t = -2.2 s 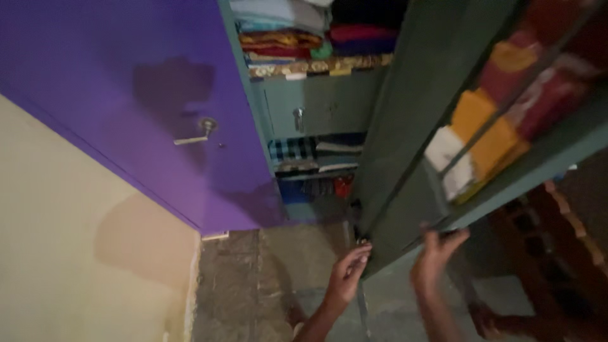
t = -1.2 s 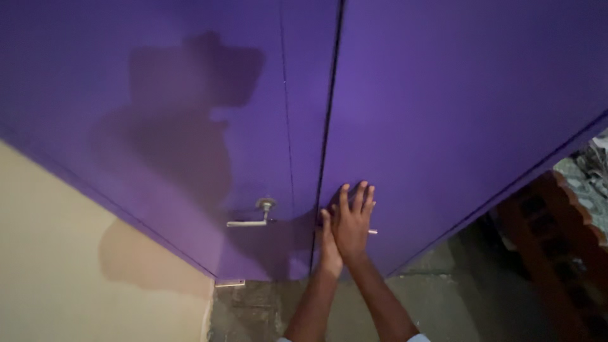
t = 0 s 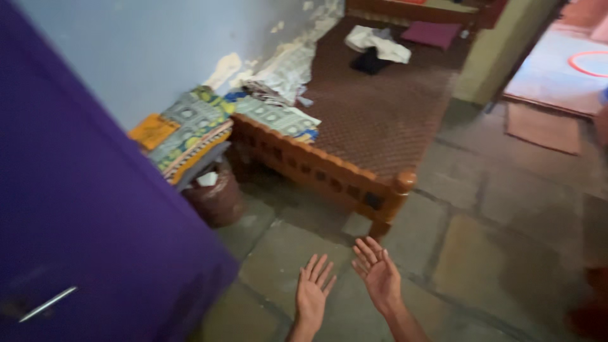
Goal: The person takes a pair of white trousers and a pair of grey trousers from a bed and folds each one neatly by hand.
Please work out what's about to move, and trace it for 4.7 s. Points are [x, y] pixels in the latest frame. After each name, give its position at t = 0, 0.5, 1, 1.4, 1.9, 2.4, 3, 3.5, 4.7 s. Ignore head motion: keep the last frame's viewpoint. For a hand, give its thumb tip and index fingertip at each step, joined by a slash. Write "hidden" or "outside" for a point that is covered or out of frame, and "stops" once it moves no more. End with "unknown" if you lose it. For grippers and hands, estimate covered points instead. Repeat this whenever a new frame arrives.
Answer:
white trousers: [378, 45] [378, 45] [378, 45] [378, 45] [378, 45] [378, 45] [378, 45] [363, 51] [394, 25]
left hand: [300, 269]/[315, 256] [375, 217]/[391, 212] [400, 144]/[412, 144] [394, 132]/[400, 133] [379, 117]/[381, 117] [349, 114]/[340, 127] [350, 131]/[329, 140] [348, 131]/[328, 143] [376, 86]/[373, 90]
right hand: [385, 249]/[368, 239] [461, 224]/[440, 213] [468, 159]/[449, 157] [457, 119]/[440, 122] [417, 83]/[403, 91] [376, 81]/[367, 93] [360, 87]/[362, 89] [374, 92]/[376, 93] [394, 92]/[388, 100]

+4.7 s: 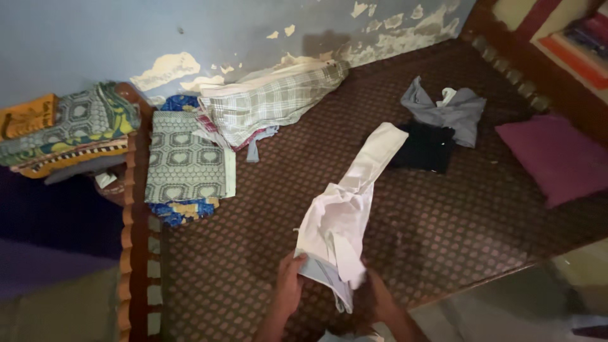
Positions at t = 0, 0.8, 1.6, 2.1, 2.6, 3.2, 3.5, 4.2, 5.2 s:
white trousers: [340, 214] [349, 226] [327, 272] [212, 238] [280, 204] [386, 177] [350, 186] [326, 240] [327, 204]
left hand: [301, 256]/[308, 251] [299, 269]/[279, 249] [292, 259]/[285, 253] [265, 276]/[242, 287] [258, 266]/[251, 264] [323, 251]/[318, 249] [253, 238]/[247, 234] [215, 250]/[213, 247] [238, 280]/[236, 268]
right hand: [355, 271]/[342, 272] [343, 225]/[345, 214] [318, 268]/[308, 249] [212, 224]/[218, 205] [263, 148]/[281, 130] [348, 133]/[365, 115] [399, 100]/[401, 90] [404, 179]/[407, 180] [402, 218]/[406, 213]

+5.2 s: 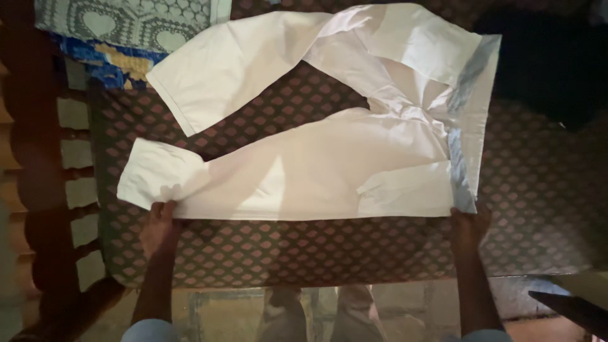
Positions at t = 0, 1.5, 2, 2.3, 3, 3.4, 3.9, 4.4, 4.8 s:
white trousers: [342, 133] [369, 158] [344, 165] [353, 161] stops
left hand: [172, 219]/[171, 202] [162, 180]/[155, 176] [155, 197]/[154, 193] [164, 194]/[137, 180] [197, 199]/[179, 173] [254, 188]/[226, 166] [271, 193]/[257, 173] [373, 199]/[366, 173] [403, 261]/[413, 235]
right hand: [452, 209]/[462, 202] [435, 136]/[454, 120] [263, 191]/[284, 165] [201, 206]/[216, 172] [329, 188]/[343, 157] [327, 193]/[345, 163] [385, 179]/[415, 155] [410, 181]/[430, 152] [479, 203]/[489, 189]

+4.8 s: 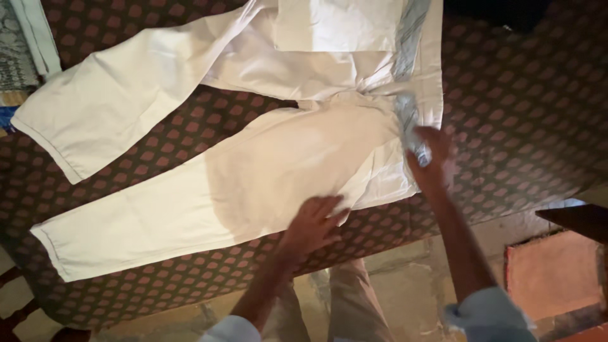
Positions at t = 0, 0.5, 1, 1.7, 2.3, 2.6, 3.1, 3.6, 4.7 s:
white trousers: [266, 133] [264, 132] [264, 135] [268, 131] [268, 131] [268, 131] [274, 121] [269, 184] [276, 179]
left hand: [339, 238]/[342, 207] [300, 178]/[298, 179] [301, 180]/[295, 178] [344, 190]/[334, 167] [293, 111]/[286, 101] [268, 40]/[243, 3] [239, 26]/[235, 17] [271, 258]/[272, 250] [304, 117]/[300, 111]
right hand: [409, 151]/[415, 131] [394, 153]/[404, 135] [398, 153]/[405, 136] [346, 182]/[345, 158] [403, 77]/[447, 38] [435, 29]/[435, 26] [405, 64]/[430, 34] [419, 151]/[428, 138] [419, 131]/[424, 119]

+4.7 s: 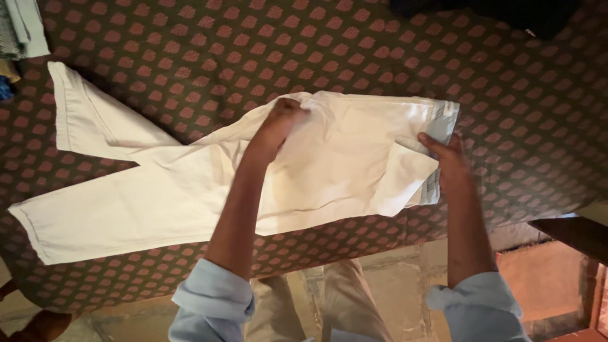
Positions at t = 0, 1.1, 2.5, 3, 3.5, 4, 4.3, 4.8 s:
white trousers: [271, 176] [259, 174] [265, 185] [262, 183] [252, 191] [261, 182] [280, 176] [280, 176]
left hand: [306, 113]/[301, 106] [221, 184]/[211, 160] [44, 215]/[17, 197] [8, 223]/outside [8, 244]/outside [38, 243]/[13, 256] [43, 241]/[30, 245] [37, 250]/outside
right hand: [423, 138]/[429, 126] [416, 133]/[422, 125] [305, 156]/[307, 140] [122, 195]/[123, 193] [152, 228]/[146, 189] [199, 200]/[230, 163] [97, 246]/[105, 199] [193, 211]/[207, 168]

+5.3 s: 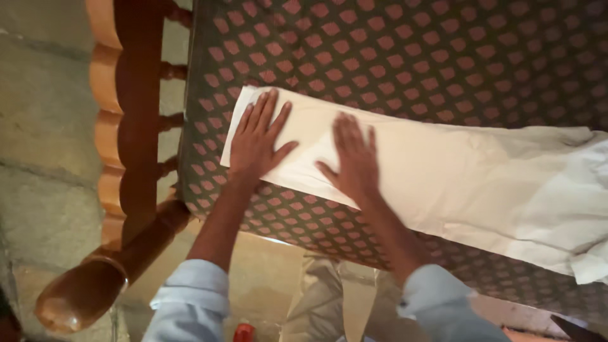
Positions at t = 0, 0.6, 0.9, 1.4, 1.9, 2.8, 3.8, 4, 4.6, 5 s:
left hand: [299, 140]/[288, 100] [301, 141]/[294, 106] [450, 193]/[449, 153] [456, 192]/[459, 153] [589, 242]/outside [561, 223]/[578, 191] [548, 219]/[565, 187] [549, 219]/[567, 187] [550, 217]/[569, 186] [535, 161]/[544, 105]
right hand: [317, 160]/[337, 118] [477, 168]/[540, 144] [443, 190]/[484, 153] [508, 182]/[566, 157] outside [558, 216]/[607, 198] outside outside outside [562, 204]/outside

